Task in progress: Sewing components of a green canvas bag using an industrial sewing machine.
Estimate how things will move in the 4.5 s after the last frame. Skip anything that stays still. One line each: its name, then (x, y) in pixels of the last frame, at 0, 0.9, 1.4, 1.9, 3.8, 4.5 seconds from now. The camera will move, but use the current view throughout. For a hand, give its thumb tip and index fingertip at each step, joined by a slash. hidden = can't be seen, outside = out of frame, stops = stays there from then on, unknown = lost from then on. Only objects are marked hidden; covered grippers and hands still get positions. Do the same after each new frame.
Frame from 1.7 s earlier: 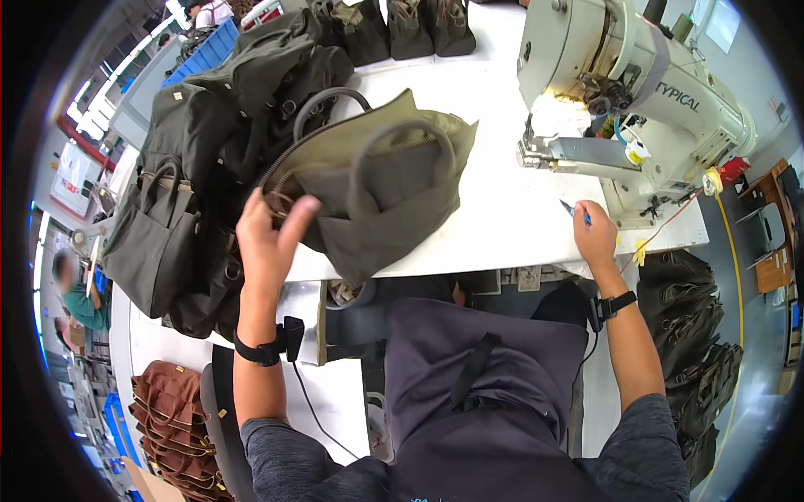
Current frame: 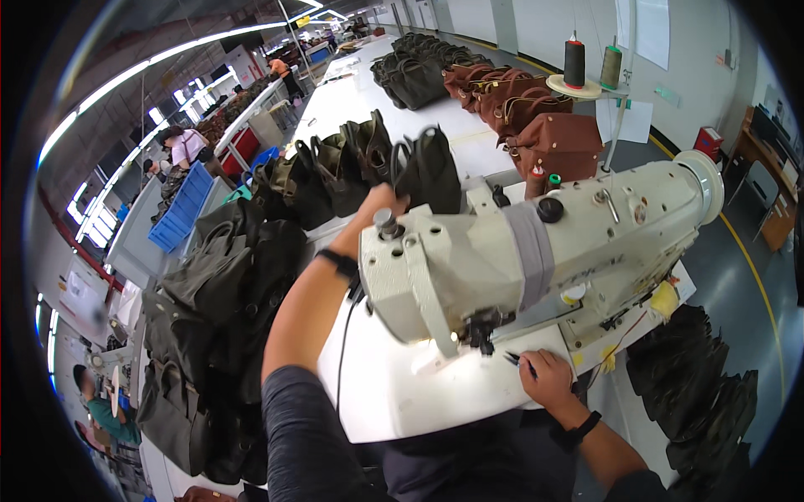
olive green canvas bag: (427, 173) (414, 153) (414, 153) (414, 153) hidden hidden
olive green canvas bag: (226, 248) (226, 248) (221, 256) (201, 278) (368, 436) (368, 436)
left hand: (388, 204)/(381, 203) (394, 186)/(383, 189) (216, 253)/(212, 257) (229, 271)/(228, 273) outside outside
right hand: (520, 361)/(520, 359) (538, 359)/(537, 356) (531, 350)/(531, 347) unknown

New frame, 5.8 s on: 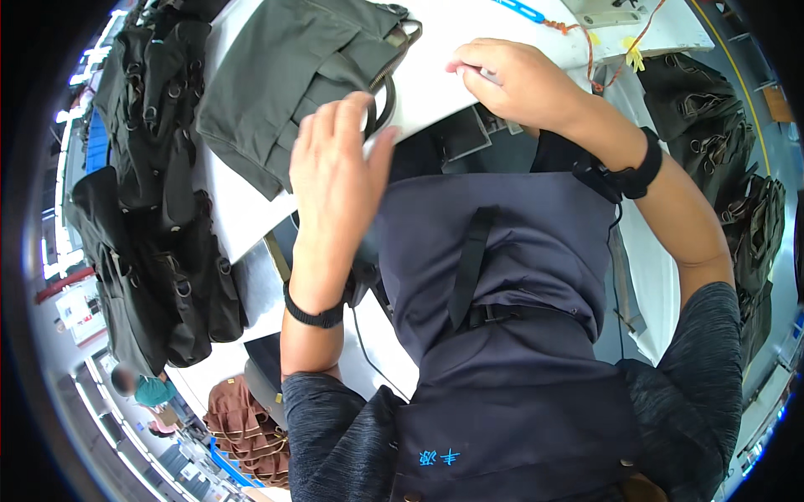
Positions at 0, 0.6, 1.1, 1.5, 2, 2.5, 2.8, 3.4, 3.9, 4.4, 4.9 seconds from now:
olive green canvas bag: (299, 85) (289, 96) (295, 148) (262, 140) (296, 152) (299, 150) (304, 150) (309, 154) (308, 149) (309, 143) (308, 166)
left hand: (397, 141)/(379, 123) (280, 151)/(262, 147) (234, 65)/(222, 53) (196, 66)/(181, 71) (303, 40)/(302, 31) (301, 31)/(314, 9) (302, 44)/(313, 20) (344, 27)/(332, 9) (315, 30)/(323, 20) (315, 30)/(303, 30) (282, 46)/(280, 33)
right hand: (465, 81)/(453, 77) (389, 104)/(351, 76) (258, 19)/(236, 27) (346, 4)/(322, 23) outside/(361, 15) (358, 20)/(342, 18) (354, 23)/(344, 15) (341, 6)/(349, 17) (366, 20)/(366, 15) (347, 17)/(340, 13) (326, 56)/(345, 46)

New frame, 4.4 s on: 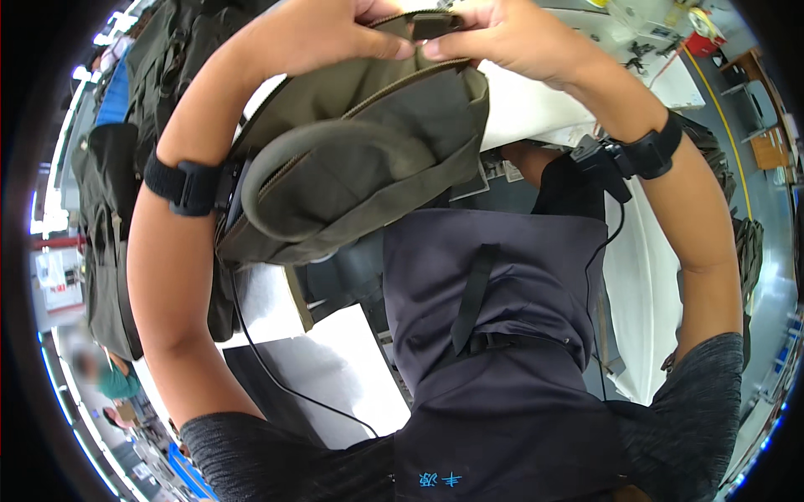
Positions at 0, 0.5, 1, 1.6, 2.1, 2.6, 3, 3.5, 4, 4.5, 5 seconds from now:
olive green canvas bag: (358, 151) (362, 171) (282, 98) (341, 76) (331, 79) (348, 72) (332, 81) (329, 71) (335, 67) (338, 41) (299, 31)
left hand: (397, 50)/(382, 46) (362, 54)/(364, 43) outside (409, 148)/(411, 124) (358, 57)/(396, 69) (327, 75)/(393, 53) (333, 86)/(403, 75) (329, 90)/(373, 68) (344, 73)/(388, 61) (328, 41)/(373, 32) outside
right hand: (432, 47)/(420, 41) (392, 76)/(407, 72) (340, 20)/(352, 7) (419, 98)/(419, 67) (432, 99)/(433, 65) (445, 90)/(444, 77) (440, 114)/(422, 126) (464, 120)/(467, 94) (473, 110)/(460, 92) (463, 63)/(445, 56) (514, 0)/outside

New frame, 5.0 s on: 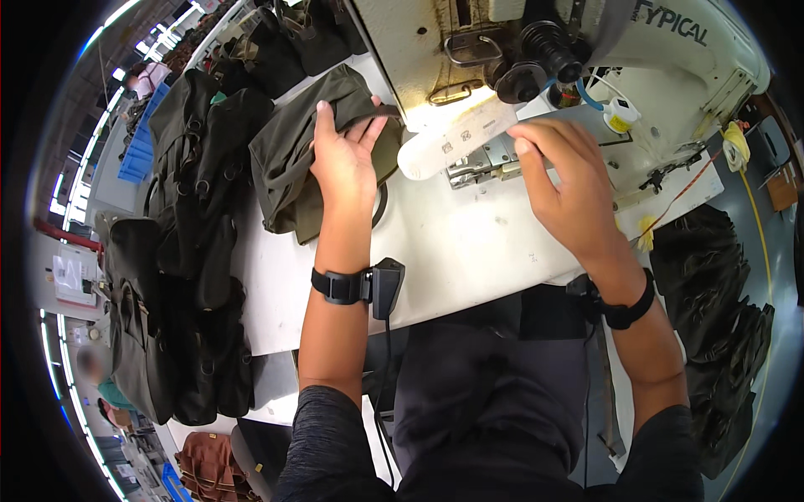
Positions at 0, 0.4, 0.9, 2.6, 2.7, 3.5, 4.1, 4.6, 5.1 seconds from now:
olive green canvas bag: (308, 153) (345, 150) (344, 162) (365, 176) (363, 173) (364, 162) (358, 175) (370, 169) (367, 170)
left hand: (325, 102)/(351, 97) (372, 96)/(404, 90) (363, 115)/(397, 97) (390, 159)/(414, 130) (397, 155)/(416, 130) (421, 131)/(449, 116) (412, 139)/(430, 121) (433, 122)/(449, 109) (425, 129)/(443, 113)
right hand: (526, 145)/(519, 133) (477, 127)/(480, 132) (458, 119)/(471, 126) (467, 132)/(466, 128) (466, 131)/(467, 129) (596, 154)/(591, 122) unknown

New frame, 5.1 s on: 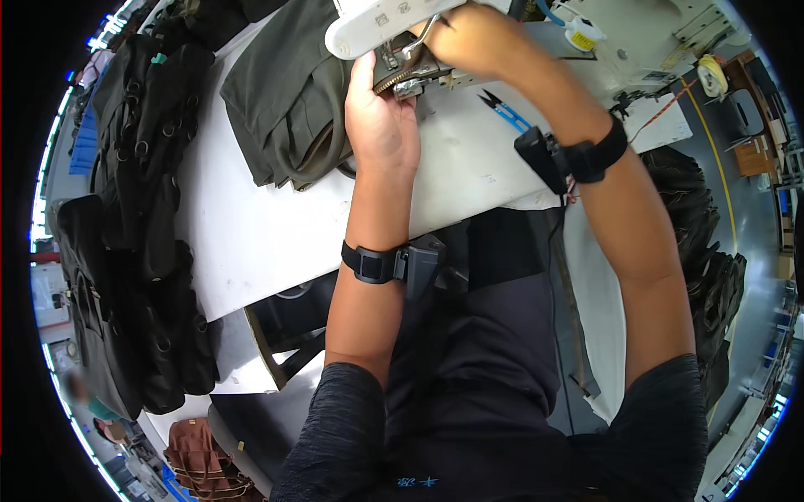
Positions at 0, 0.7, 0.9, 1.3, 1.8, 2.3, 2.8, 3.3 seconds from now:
olive green canvas bag: (301, 100) (292, 103) (300, 97) (291, 94) (297, 104) (294, 108) (278, 93) (277, 94)
left hand: (361, 49)/(382, 33) (354, 49)/(384, 32) (360, 48)/(390, 32) (368, 69)/(383, 66) (380, 88)/(393, 87) (379, 91)/(392, 89) (412, 97)/(374, 105) (378, 89)/(370, 101)
right hand: (422, 33)/(423, 23) (425, 41)/(435, 37) (403, 35)/(412, 35) (407, 38)/(414, 37) (414, 37)/(431, 44) (407, 35)/(423, 33) stops

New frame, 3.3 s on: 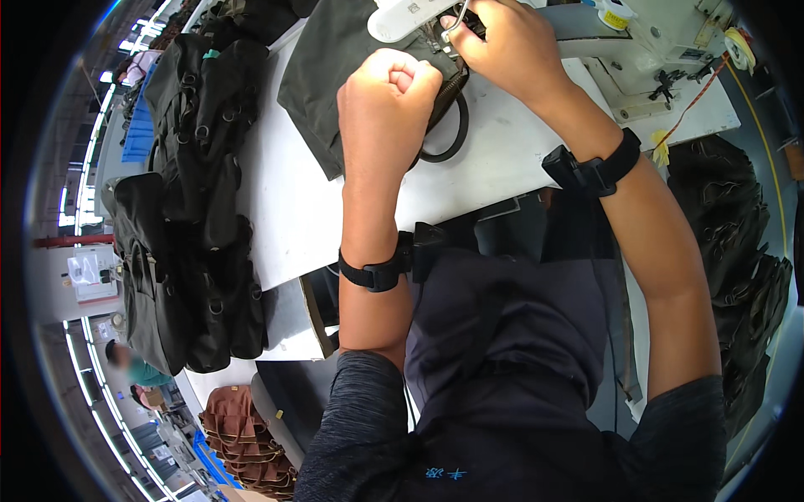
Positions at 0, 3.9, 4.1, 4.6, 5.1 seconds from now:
left hand: (428, 71)/(421, 82) (410, 93)/(436, 66) (408, 98)/(433, 70) (403, 97)/(427, 69) (413, 91)/(435, 60)

